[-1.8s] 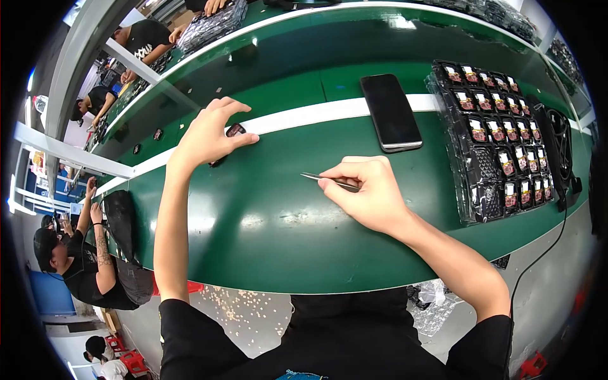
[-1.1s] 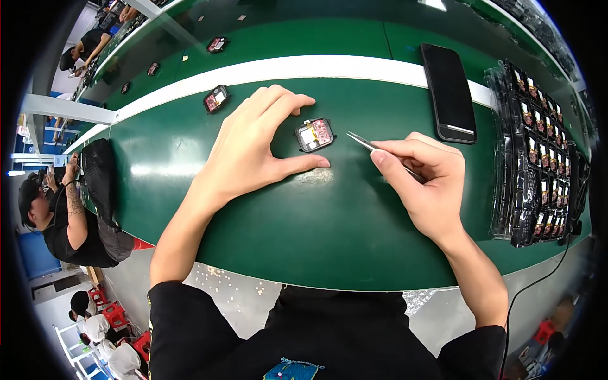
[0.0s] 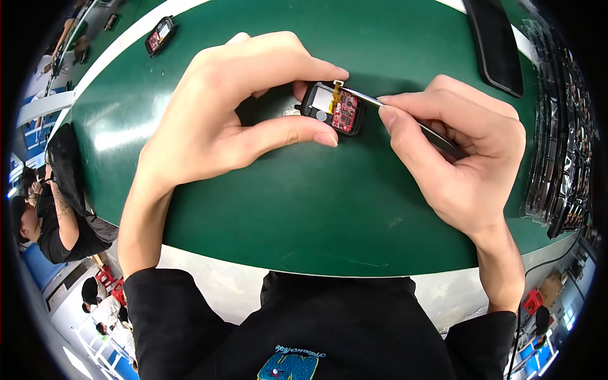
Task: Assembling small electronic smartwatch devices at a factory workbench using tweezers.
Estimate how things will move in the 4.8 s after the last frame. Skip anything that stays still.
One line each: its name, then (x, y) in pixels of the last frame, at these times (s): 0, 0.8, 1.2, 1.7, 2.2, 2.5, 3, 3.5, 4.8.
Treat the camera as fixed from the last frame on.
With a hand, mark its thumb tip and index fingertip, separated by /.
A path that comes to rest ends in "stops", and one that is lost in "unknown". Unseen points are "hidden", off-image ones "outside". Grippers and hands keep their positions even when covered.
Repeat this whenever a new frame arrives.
metal tweezers: (389, 111) (395, 114) (393, 117) (376, 106) (374, 109) (375, 111) (392, 97) (386, 79) (429, 42)
open black smartwatch case: (333, 107) (331, 100) (331, 102) (322, 107) (323, 110) (321, 113) (319, 109) (297, 87) (575, 175)
left hand: (315, 149)/(334, 78) (308, 138)/(324, 71) (308, 139)/(326, 73) (302, 151)/(318, 72) (308, 151)/(321, 79) (309, 154)/(323, 87) (299, 148)/(324, 80) (303, 130)/(307, 51) outside
right hand: (394, 116)/(389, 105) (394, 115)/(387, 91) (394, 118)/(384, 94) (388, 120)/(381, 102) (385, 121)/(378, 107) (387, 122)/(377, 108) (396, 109)/(388, 94) (382, 79)/(379, 68) (435, 63)/(426, 53)

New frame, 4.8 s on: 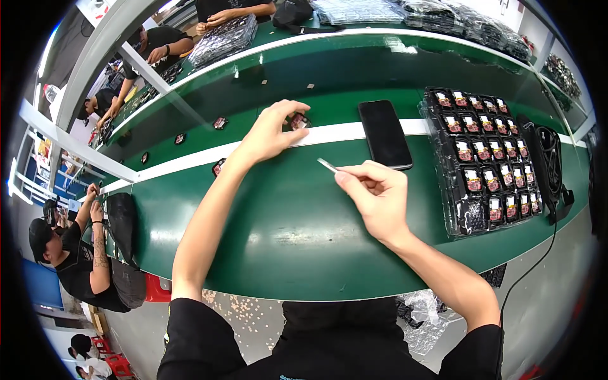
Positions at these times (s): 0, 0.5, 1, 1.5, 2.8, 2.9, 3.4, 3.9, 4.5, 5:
metal tweezers: (333, 168) (329, 173) (330, 198) (329, 203) (324, 202) (324, 203) (325, 205) (325, 207) (336, 188) (305, 181)
open black smartwatch case: (299, 122) (285, 185) (287, 200) (290, 200) (287, 204) (286, 204) (286, 205) (288, 207) (306, 208) (480, 212)
left hand: (304, 133)/(306, 112) (297, 207)/(300, 166) (300, 224)/(306, 194) (297, 225)/(305, 194) (286, 223)/(299, 194) (287, 224)/(299, 194) (288, 225)/(301, 200) (288, 226)/(301, 201) (298, 230)/(303, 200) (459, 225)/(479, 200)
right hand: (337, 177)/(333, 174) (336, 179)/(331, 176) (337, 198)/(333, 193) (333, 205)/(329, 201) (329, 205)/(322, 200) (329, 206)/(323, 201) (329, 208)/(322, 202) (329, 211)/(323, 205) (331, 190)/(329, 184) (320, 201)/(326, 192)

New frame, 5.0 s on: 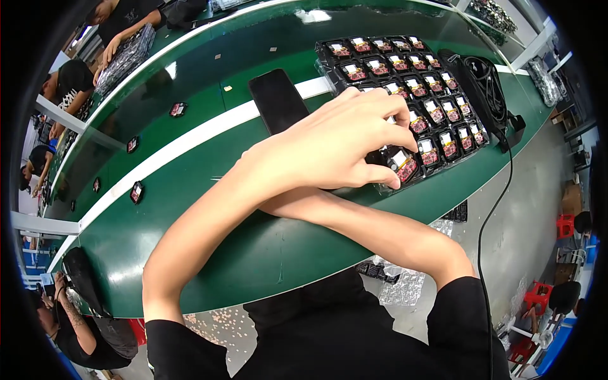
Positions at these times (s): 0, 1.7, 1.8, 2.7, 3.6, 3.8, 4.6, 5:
metal tweezers: (217, 179) (242, 191) (243, 193) (241, 199) (236, 199) (237, 201) (238, 228) (236, 229)
open black smartwatch case: (402, 165) hidden hidden hidden hidden hidden hidden (359, 134)
open black smartwatch case: (178, 109) (206, 204) (208, 208) (206, 207) (207, 211) (207, 213) (214, 193) (215, 170)
open black smartwatch case: (132, 144) (132, 144) (132, 144) (132, 144) (132, 144) (132, 144) (132, 144) (178, 114)
left hand: (389, 182)/(407, 148) (218, 225)/(213, 191) (222, 228)/(217, 195) (220, 229)/(209, 195) (217, 235)/(213, 199) (218, 235)/(213, 202) (223, 210)/(222, 177) (196, 110)/(190, 92)
right hand: (237, 194)/(241, 183) (246, 194)/(240, 187) (246, 195)/(241, 189) (247, 199)/(231, 190) (244, 203)/(234, 197) (245, 203)/(234, 198) (239, 229)/(232, 224) (235, 231)/(229, 228)

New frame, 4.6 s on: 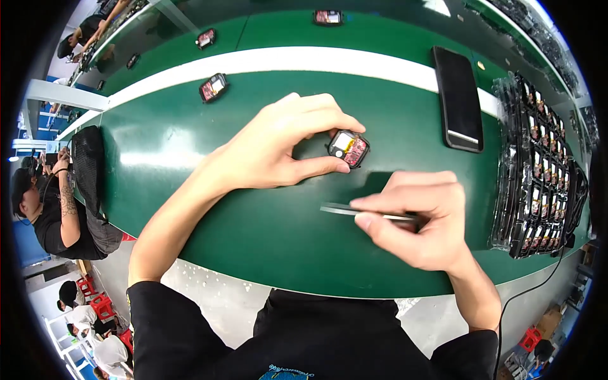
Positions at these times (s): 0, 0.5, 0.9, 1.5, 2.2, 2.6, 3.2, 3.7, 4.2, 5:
metal tweezers: (366, 214) (354, 209) (370, 194) (366, 189) (361, 182) (366, 184) (356, 180) (356, 182) (357, 185) (373, 196)
open black smartwatch case: (349, 148) (415, 117) stops
open black smartwatch case: (328, 17) (330, 18) (292, 129) (319, 184) (321, 184) (323, 178) (318, 179) (315, 184) (316, 185) (319, 163)
left hand: (336, 169)/(364, 131) (342, 25)/(341, 2) (311, 148)/(293, 99) (305, 203)/(326, 163) (306, 211)/(323, 161) (303, 201)/(318, 156) (301, 204)/(315, 155) (298, 208)/(312, 158) (301, 207)/(317, 163) (310, 181)/(324, 146)
right hand: (364, 215)/(359, 205) (350, 210)/(344, 203) (365, 198)/(362, 189) (369, 193)/(366, 184) (368, 188)/(362, 181) (374, 187)/(366, 171) (368, 184)/(359, 172) (364, 190)/(356, 180) (363, 189)/(355, 181) (372, 200)/(368, 192)

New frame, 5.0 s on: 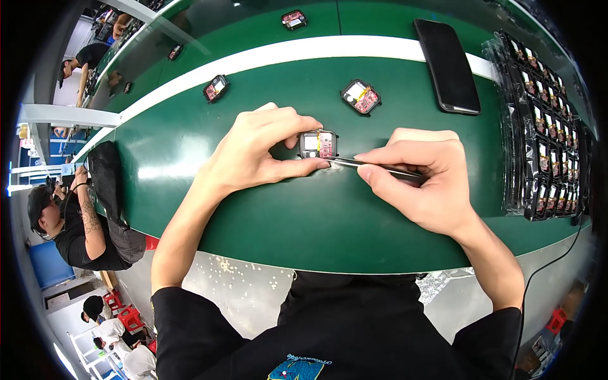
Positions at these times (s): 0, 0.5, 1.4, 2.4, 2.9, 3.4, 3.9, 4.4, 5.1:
metal tweezers: (371, 166) (362, 187) (367, 172) (362, 152) (351, 149) (349, 148) (356, 155) (357, 156) (368, 151)
open black smartwatch case: (318, 144) (376, 109) stops
open black smartwatch case: (294, 19) (294, 19) (294, 19) (321, 156) (322, 153) (320, 155) (315, 158) (319, 159) (320, 153)
left hand: (314, 164)/(321, 128) (346, 78)/(340, 31) (309, 166)/(331, 116) (312, 186)/(325, 135) (309, 182)/(318, 136) (309, 183)/(315, 136) (306, 187)/(317, 137) (308, 182)/(318, 144) (313, 177)/(324, 136)
right hand: (370, 170)/(365, 163) (358, 191)/(351, 184) (365, 177)/(361, 170) (370, 158)/(361, 148) (368, 158)/(356, 143) (367, 156)/(355, 142) (366, 162)/(357, 150) (368, 163)/(356, 153) (371, 158)/(365, 146)

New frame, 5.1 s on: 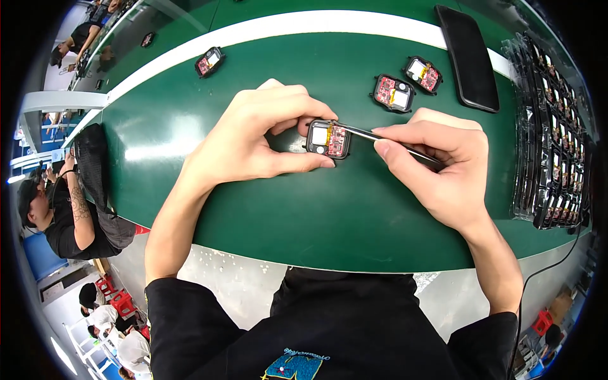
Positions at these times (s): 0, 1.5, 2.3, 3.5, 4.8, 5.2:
metal tweezers: (382, 141) (380, 150) (374, 145) (367, 139) (377, 125) (376, 130)
open black smartwatch case: (328, 139) (394, 96) stops
open black smartwatch case: hidden (306, 110) (315, 114) (327, 139) hidden hidden
left hand: (316, 165)/(331, 120) (269, 115)/(309, 96) (307, 140)/(312, 94) (313, 171)/(326, 118) unknown
right hand: (385, 149)/(379, 135) (375, 154)/(371, 142) (379, 153)/(376, 139) (377, 145)/(370, 134) (373, 128)/(370, 120) (371, 133)/(367, 123)

